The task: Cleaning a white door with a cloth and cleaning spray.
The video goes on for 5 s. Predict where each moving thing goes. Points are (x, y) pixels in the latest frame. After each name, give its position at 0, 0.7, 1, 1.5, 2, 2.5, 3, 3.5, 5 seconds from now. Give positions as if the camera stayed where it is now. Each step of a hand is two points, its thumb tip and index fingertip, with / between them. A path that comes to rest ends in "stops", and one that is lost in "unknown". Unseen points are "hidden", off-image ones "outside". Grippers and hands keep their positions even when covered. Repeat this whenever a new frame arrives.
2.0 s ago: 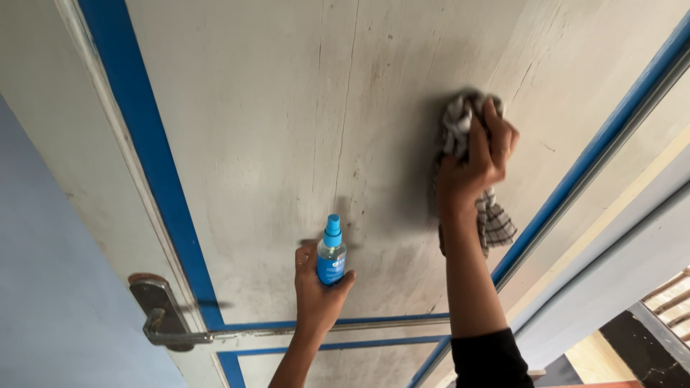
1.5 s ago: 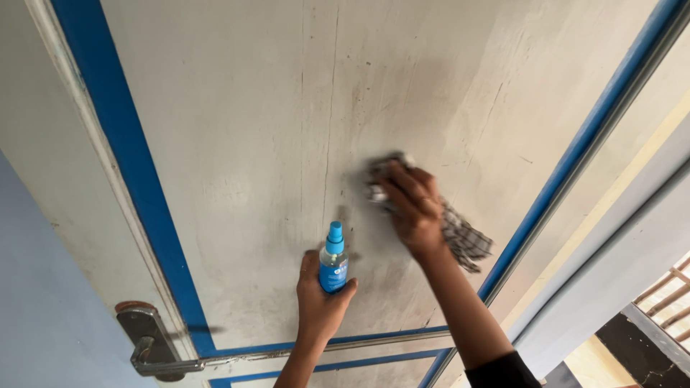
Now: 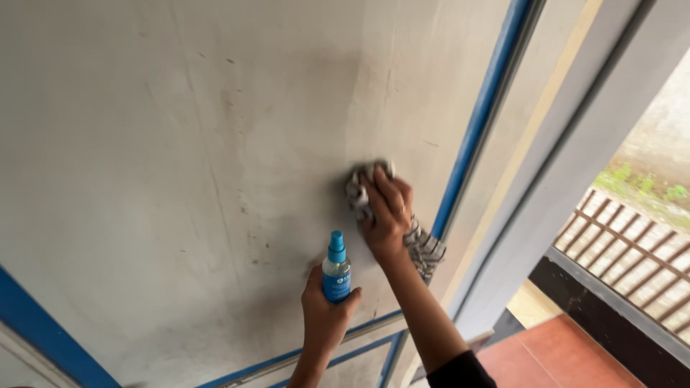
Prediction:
small blue spray bottle: (336, 272) (360, 278) (362, 281) (366, 283) (353, 307) (352, 317) (344, 319) (306, 336) (271, 337)
checkered cloth: (399, 216) (423, 221) (441, 213) (435, 215) (432, 238) (406, 279) (401, 258) (411, 263) (360, 275)
left hand: (360, 290)/(342, 273) (383, 296)/(366, 276) (386, 297)/(367, 277) (389, 301)/(370, 283) (374, 325)/(355, 304) (370, 333)/(353, 313) (366, 336)/(347, 319) (331, 347)/(312, 338) (299, 350)/(278, 338)
right hand: (377, 198)/(370, 176) (411, 205)/(410, 188) (445, 200)/(446, 180) (412, 201)/(411, 190) (437, 222)/(442, 202) (391, 268)/(389, 257) (393, 241)/(393, 226) (398, 244)/(396, 235) (316, 257)/(307, 251)

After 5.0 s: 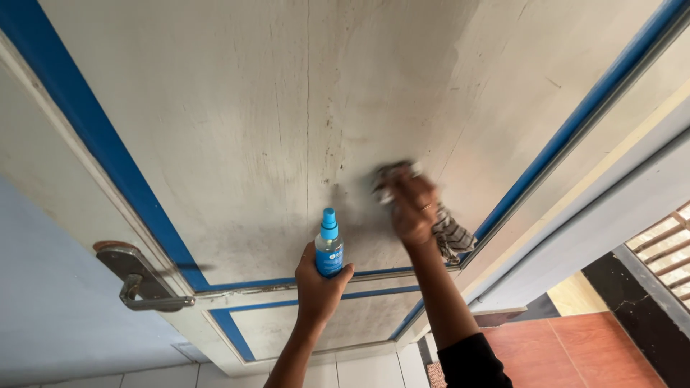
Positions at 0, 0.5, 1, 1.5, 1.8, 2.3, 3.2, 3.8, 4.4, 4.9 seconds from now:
small blue spray bottle: (329, 248) (317, 244) (316, 240) (304, 242) (296, 234) (303, 220) (295, 206) (304, 200) (330, 193) (346, 197)
checkered cloth: (431, 213) (387, 195) (432, 165) (402, 191) (426, 140) (445, 139) (487, 99) (456, 126) (473, 101) (552, 85)
left hand: (352, 266)/(335, 251) (342, 259)/(325, 243) (342, 257)/(325, 240) (331, 257)/(311, 245) (324, 250)/(304, 237) (330, 238)/(311, 224) (323, 222)/(301, 209) (332, 219)/(311, 202) (356, 212)/(336, 191) (372, 216)/(351, 195)
right hand: (391, 186)/(387, 177) (339, 172)/(330, 157) (399, 138)/(393, 108) (343, 181)/(327, 170) (368, 106)/(350, 74) (381, 119)/(361, 101) (414, 50)/(397, 26) (397, 110)/(367, 96) (416, 52)/(387, 29) (509, 20)/outside

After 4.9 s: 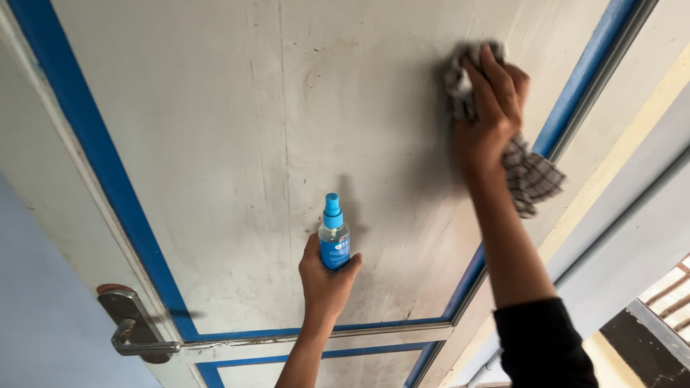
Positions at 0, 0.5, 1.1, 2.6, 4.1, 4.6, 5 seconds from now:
small blue spray bottle: (334, 238) (364, 229) (387, 230) (418, 224) (394, 247) (383, 247) (345, 266)
checkered cloth: (507, 135) (499, 173) (517, 147) (513, 169) (580, 116) (541, 136) (461, 122)
left hand: (359, 256)/(339, 236) (389, 247)/(370, 228) (411, 247)/(391, 220) (442, 245)/(422, 223) (427, 259)/(403, 250) (417, 260)/(392, 252) (383, 274)/(356, 269)
right hand: (464, 84)/(462, 65) (441, 152)/(434, 137) (456, 112)/(447, 96) (470, 140)/(460, 113) (569, 45)/(574, 12) (525, 79)/(534, 33) (403, 71)/(387, 24)

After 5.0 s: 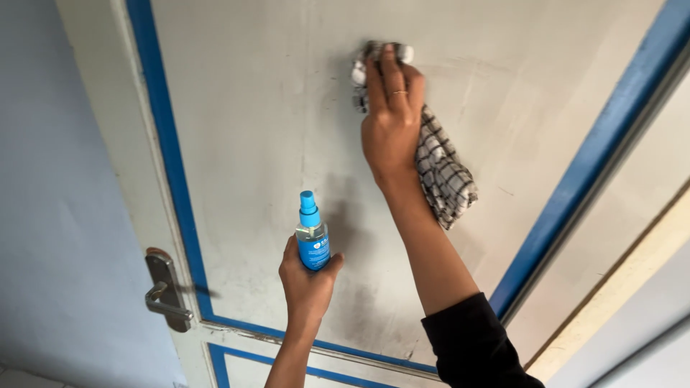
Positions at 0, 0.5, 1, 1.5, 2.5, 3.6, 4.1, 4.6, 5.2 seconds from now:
small blue spray bottle: (313, 238) (285, 239) (280, 248) (273, 270) (285, 279) (341, 289) (351, 286) (364, 280) (381, 262)
checkered cloth: (428, 145) (360, 179) (410, 199) (333, 219) (355, 259) (428, 293) (474, 257) (469, 305) (491, 229)
left hand: (341, 256)/(321, 244) (313, 255)/(293, 243) (304, 266)/(286, 253) (296, 286)/(280, 271) (309, 294)/(293, 280) (360, 310)/(346, 295) (372, 306)/(359, 289) (385, 299)/(372, 284) (403, 283)/(388, 265)
right hand: (389, 96)/(376, 59) (303, 150)/(290, 129) (382, 163)/(369, 132) (286, 200)/(270, 183) (303, 240)/(295, 227) (381, 269)/(376, 261) (443, 217)/(445, 202) (429, 278)/(424, 262) (450, 191)/(444, 174)

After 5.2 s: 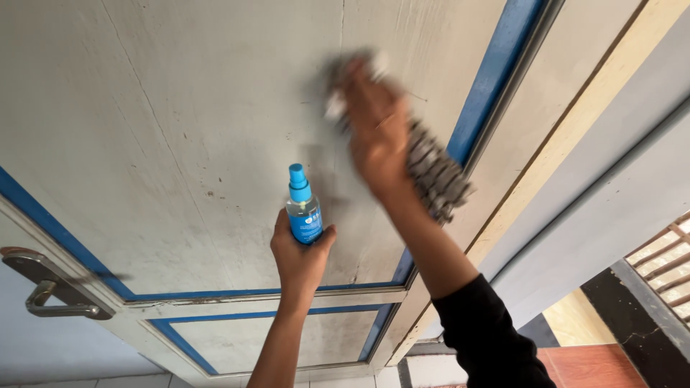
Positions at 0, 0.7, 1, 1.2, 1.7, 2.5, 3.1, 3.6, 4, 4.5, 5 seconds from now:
small blue spray bottle: (304, 212) (293, 216) (263, 225) (225, 245) (180, 261) (134, 272) (150, 278) (150, 285) (158, 296) (169, 315) (275, 340)
checkered cloth: (415, 145) (490, 111) (392, 121) (306, 176) (314, 203) (188, 176) (269, 152) (184, 188) (251, 248) (311, 243) (313, 326)
left hand: (333, 228)/(312, 213) (326, 232)/(304, 219) (298, 239)/(275, 226) (262, 253)/(238, 246) (220, 267)/(194, 263) (176, 279)/(149, 271) (186, 288)/(164, 281) (190, 295)/(167, 285) (192, 305)/(171, 295) (206, 326)/(187, 309) (287, 372)/(286, 309)
right hand: (360, 108)/(347, 89) (472, 44)/(471, 3) (332, 57)/(309, 22) (221, 153)/(201, 132) (252, 181)/(241, 165) (101, 161)/(62, 142) (210, 89)/(174, 64) (87, 171)/(54, 158) (179, 251)/(168, 239) (307, 230)/(295, 220) (328, 289)/(303, 285)

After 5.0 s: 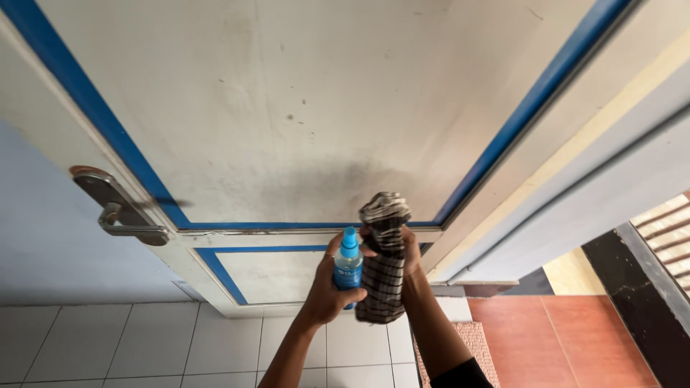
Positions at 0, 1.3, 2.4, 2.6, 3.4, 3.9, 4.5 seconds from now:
small blue spray bottle: (348, 267) (289, 237) (223, 188) (214, 202) (190, 259) (211, 250) (271, 267)
checkered cloth: (383, 257) (273, 230) (193, 271) (190, 277) (229, 289) (265, 271) (312, 277)
left hand: (361, 294)/(357, 241) (307, 264)/(295, 250) (202, 261)/(204, 245) (199, 268)/(201, 251) (232, 277)/(220, 246) (252, 271)/(248, 258) (308, 285)/(286, 265)
right hand: (396, 224)/(371, 221) (321, 202)/(292, 211) (229, 135)/(227, 174) (215, 157)/(217, 191) (176, 252)/(178, 222) (284, 280)/(277, 263) (308, 266)/(295, 254)

